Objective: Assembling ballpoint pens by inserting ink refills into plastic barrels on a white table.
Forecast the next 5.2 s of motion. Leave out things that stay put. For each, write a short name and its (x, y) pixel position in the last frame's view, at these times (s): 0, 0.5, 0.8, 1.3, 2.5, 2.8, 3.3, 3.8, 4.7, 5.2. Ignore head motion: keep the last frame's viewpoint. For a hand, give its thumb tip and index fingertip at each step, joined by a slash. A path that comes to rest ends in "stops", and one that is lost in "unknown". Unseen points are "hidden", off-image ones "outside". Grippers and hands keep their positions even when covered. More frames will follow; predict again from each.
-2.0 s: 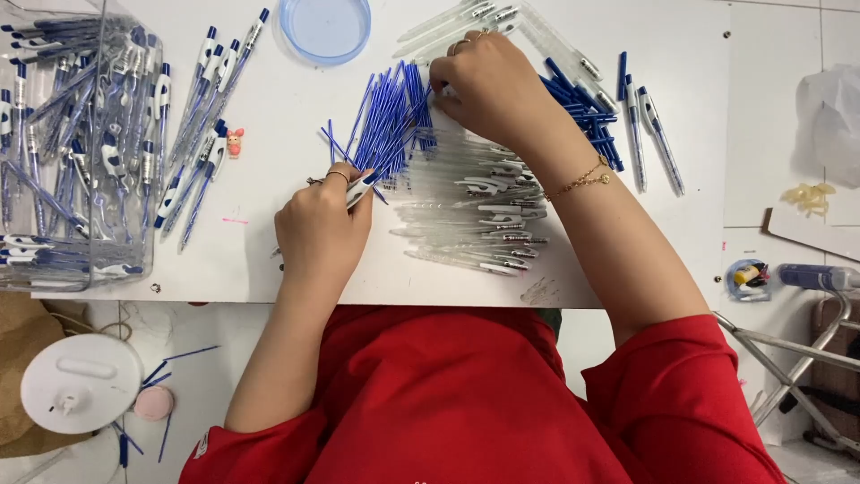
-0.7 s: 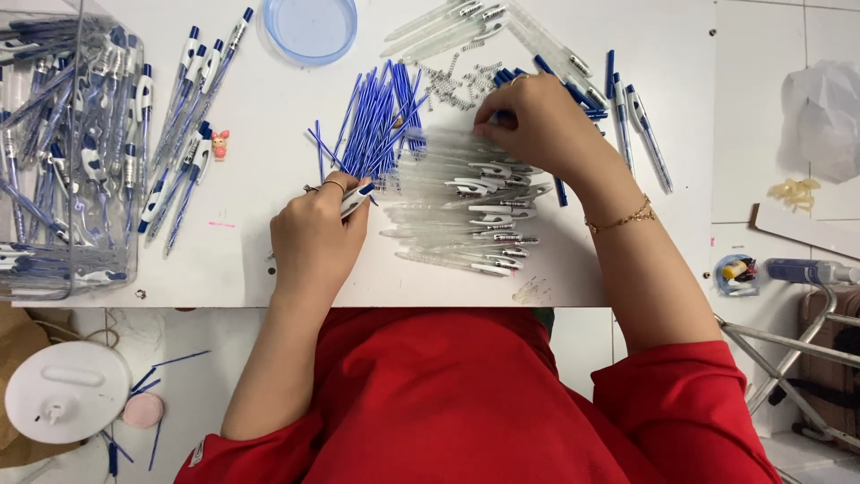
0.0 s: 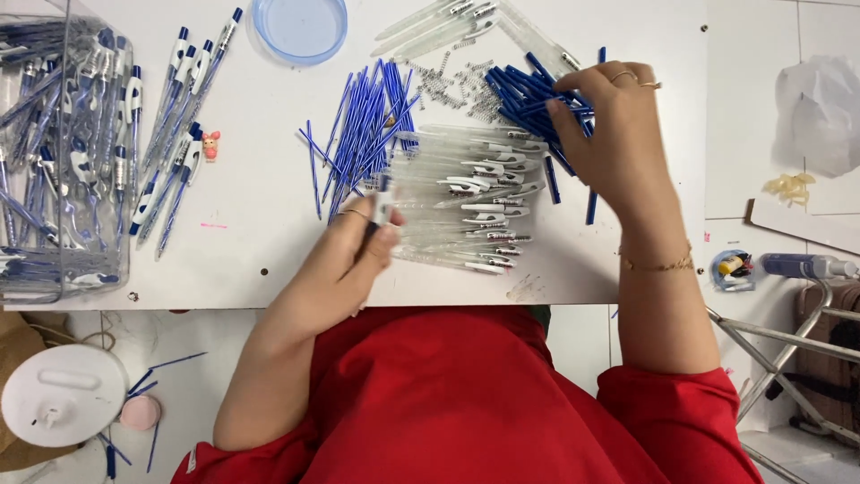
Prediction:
clear pen barrel with white clip: (376, 229) (419, 249) (429, 235) (402, 158) (443, 149) (387, 129) (375, 181) (354, 164) (406, 215) (430, 275)
thin blue ink refill: hidden hidden (480, 167) (522, 124) (490, 114) (430, 176) hidden hidden hidden hidden
dark blue plunger tube: hidden hidden (531, 115) (582, 83) (551, 75) (548, 73) (469, 168) (465, 173) hidden hidden
left hand: (392, 230)/(402, 226) (432, 235)/(439, 262) (427, 238)/(460, 245) (416, 163)/(401, 187) (462, 165)/(455, 156) (392, 138)/(392, 141) (371, 191)/(366, 170) (360, 178)/(362, 179) (395, 227)/(410, 199) (432, 264)/(446, 246)
right hand: (553, 101)/(556, 87) (433, 196)/(429, 200) (552, 80)/(537, 102) (621, 47)/(598, 65) (557, 59)/(553, 69) (549, 58)/(548, 66) (464, 171)/(470, 158) (495, 175)/(488, 164) (479, 181)/(454, 175) (515, 189)/(506, 185)

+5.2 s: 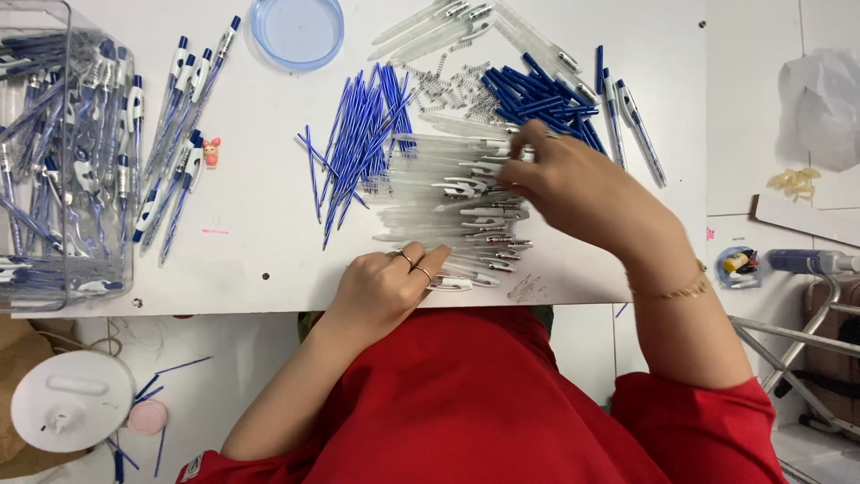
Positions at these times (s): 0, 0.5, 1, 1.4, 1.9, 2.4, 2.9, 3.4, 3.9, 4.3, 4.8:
clear pen barrel with white clip: (430, 278) (442, 254) (458, 255) (474, 232) hidden hidden hidden hidden hidden hidden hidden
clear pen barrel with white clip: hidden hidden hidden hidden hidden hidden hidden hidden (446, 249) (472, 283) (428, 238)
clear pen with white clip: hidden hidden hidden hidden hidden hidden hidden hidden (451, 234) (481, 263) (431, 209)
clear pen with white clip: hidden hidden hidden hidden hidden hidden hidden hidden (393, 280) (410, 303) (374, 264)
blue refill with plunger: hidden hidden hidden hidden hidden hidden hidden hidden hidden (531, 256) (593, 145)
left hand: (432, 267)/(445, 249) (451, 270)/(454, 228) (461, 262)/(459, 283) (440, 262)/(454, 226) (306, 214)/(311, 193) (36, 165)/(36, 165) (82, 193)/(76, 237) outside/(20, 242) (391, 292)/(380, 263) (424, 314)/(430, 300) (387, 258)/(390, 282)
right hand: (514, 190)/(504, 186) (534, 217)/(527, 196) (475, 219)/(469, 230) (517, 179)/(507, 184) (538, 184)/(537, 181) (523, 224)/(528, 212) (526, 221)/(527, 213) (544, 216)/(543, 208) (540, 249)/(495, 230) (607, 196)/(551, 250) (665, 123)/(634, 159)

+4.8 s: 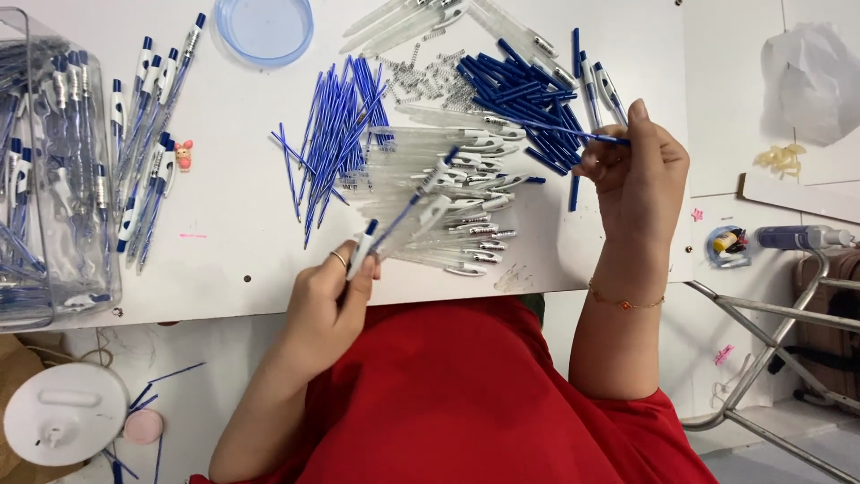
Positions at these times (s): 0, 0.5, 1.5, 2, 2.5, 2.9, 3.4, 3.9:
clear pen barrel with white clip: (410, 234) (390, 73) (371, 44) (280, 81) (180, 169) (201, 174) (226, 184) (220, 185)
clear pen with white clip: (411, 204) (397, 59) (380, 41) (297, 57) (168, 137) (197, 144) (223, 153) (214, 157)
clear pen with white clip: (356, 262) (356, 79) (350, 46) (215, 114) (129, 222) (160, 227) (183, 229) (175, 233)
blue refill with plunger: (571, 132) (625, 101) (567, 110) hidden hidden hidden hidden hidden
left hand: (369, 256)/(373, 280) (329, 109)/(334, 64) (286, 52)/(307, 39) (232, 118)/(230, 116) (149, 212)/(158, 219) (173, 216)/(186, 223) (191, 221)/(214, 229) (186, 224)/(206, 232)
right hand: (641, 106)/(613, 144) (617, 35)/(652, 80) (572, 104)/(607, 136) (562, 145)/(553, 138) (544, 151)/(547, 156) (343, 125)/(376, 142) (453, 28)/(439, 7) (445, 35)/(445, 21)

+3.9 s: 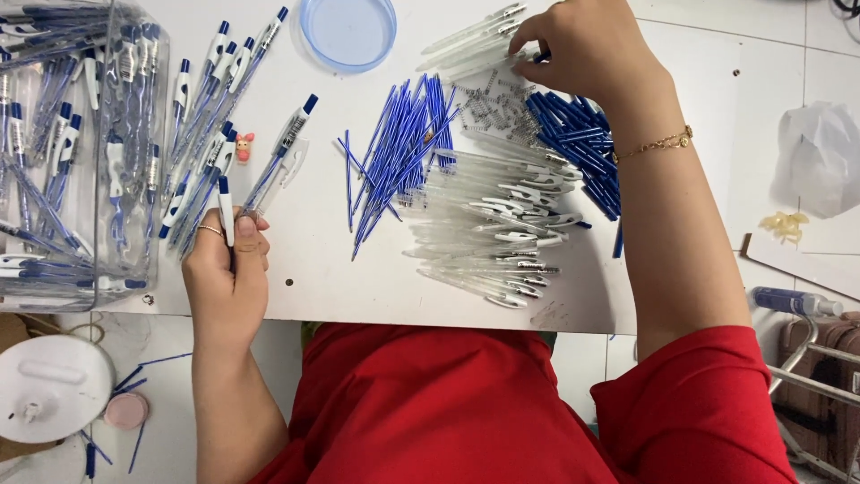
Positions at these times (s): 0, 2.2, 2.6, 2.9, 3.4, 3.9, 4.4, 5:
clear pen barrel with white clip: (279, 181) (330, 168) (414, 145) (417, 131) (460, 41) (473, 49) stops
clear pen with white clip: (279, 153) (342, 141) (407, 135) (407, 120) (333, 106) (423, 161) (452, 169) (401, 146)
clear pen with white clip: (228, 226) (282, 205) (350, 170) (336, 158) (272, 171) (345, 213) (370, 201) (323, 184)
bunch of clear pen barrels: (477, 43) (455, 15) (468, 15) stops
left hand: (243, 218)/(257, 227) (296, 201)/(308, 208) (364, 173)/(360, 175) (349, 159)/(361, 170) (288, 169)/(304, 184) (362, 210)/(376, 226) (387, 194)/(394, 215) (345, 180)/(353, 198)
right hand: (518, 65)/(519, 51) (477, 5)/(456, 13) (416, 152)/(406, 103) (462, 77)/(452, 95) (492, 48)/(500, 20) (531, 111)/(520, 103) (509, 148)/(506, 153) (657, 53)/(635, 68)

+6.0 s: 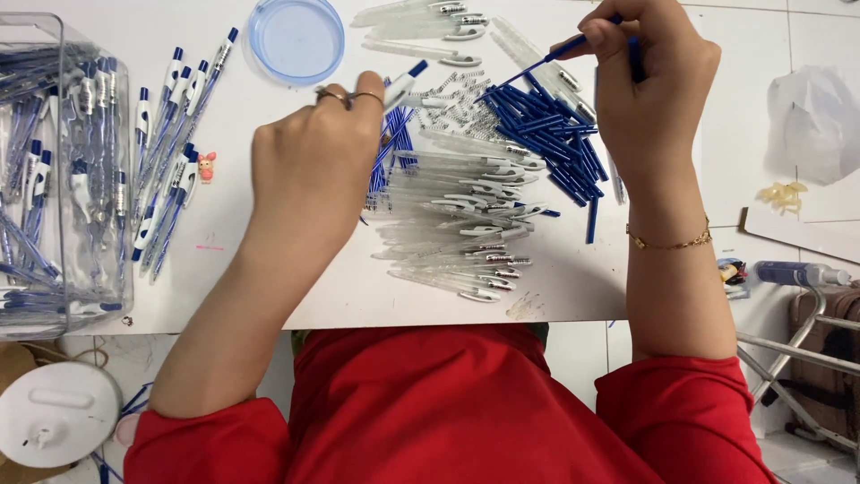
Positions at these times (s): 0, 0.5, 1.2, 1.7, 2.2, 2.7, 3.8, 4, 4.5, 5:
clear pen with white clip: (403, 102) (389, 138) (338, 136) (351, 120) (388, 47) hidden (427, 66) stops
clear pen with white clip: (387, 97) (305, 182) (290, 194) (297, 177) (335, 58) (372, 67) (449, 223) (459, 229) (454, 232) (428, 248)
blue refill with plunger: (548, 58) (441, 137) (591, 102) hidden hidden hidden hidden hidden hidden hidden
left hand: (328, 135)/(357, 83) (326, 175)/(347, 168) (307, 183)/(314, 184) (315, 162)/(312, 161) (350, 60)/(356, 44) (349, 77)/(381, 42) (436, 218)/(453, 218) (443, 220)/(464, 239) (440, 227)/(465, 245) (416, 246)/(449, 260)
right hand: (602, 11)/(595, 35) (482, 72)/(484, 86) (599, 75)/(595, 112) (563, 100)/(589, 101) (545, 90)/(570, 83) (549, 103)/(570, 94) (494, 167)/(523, 223) (508, 164)/(541, 227) (537, 128)/(529, 190) (630, 150)/(651, 132)

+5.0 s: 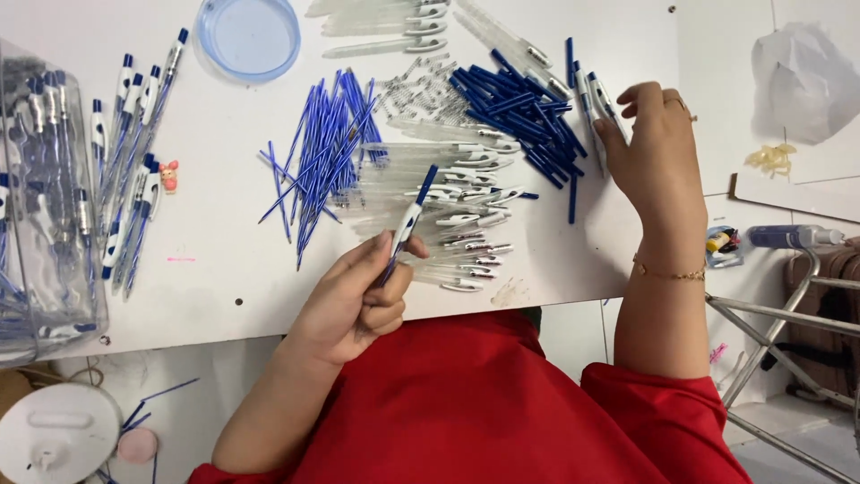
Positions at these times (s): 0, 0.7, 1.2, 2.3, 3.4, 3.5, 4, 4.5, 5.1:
clear pen with white clip: (399, 242) (383, 263) (417, 300) (419, 284) (419, 270) (448, 278) (449, 286) (445, 259) (404, 155)
blue and white ballpoint pen: (610, 114) (688, 64) (590, 297) (495, 358) (532, 156) (473, 200) (472, 200) (525, 126) (539, 49)
blue refill with plunger: hidden hidden hidden hidden hidden hidden hidden (482, 142) (476, 73)
left hand: (387, 240)/(422, 252) (382, 241)/(395, 258) (420, 272)/(427, 291) (412, 278)/(428, 297) (422, 232)/(432, 242) (449, 231)/(463, 244) (447, 242)/(469, 249) (448, 218)/(465, 231) (415, 120)/(429, 129)
right hand: (604, 124)/(623, 103) (668, 91)/(655, 77) (651, 283)/(587, 311) (547, 395)/(538, 374) (506, 146)/(521, 161) (459, 178)/(448, 218) (443, 182)/(446, 215) (490, 94)/(483, 123) (503, 29)/(493, 53)

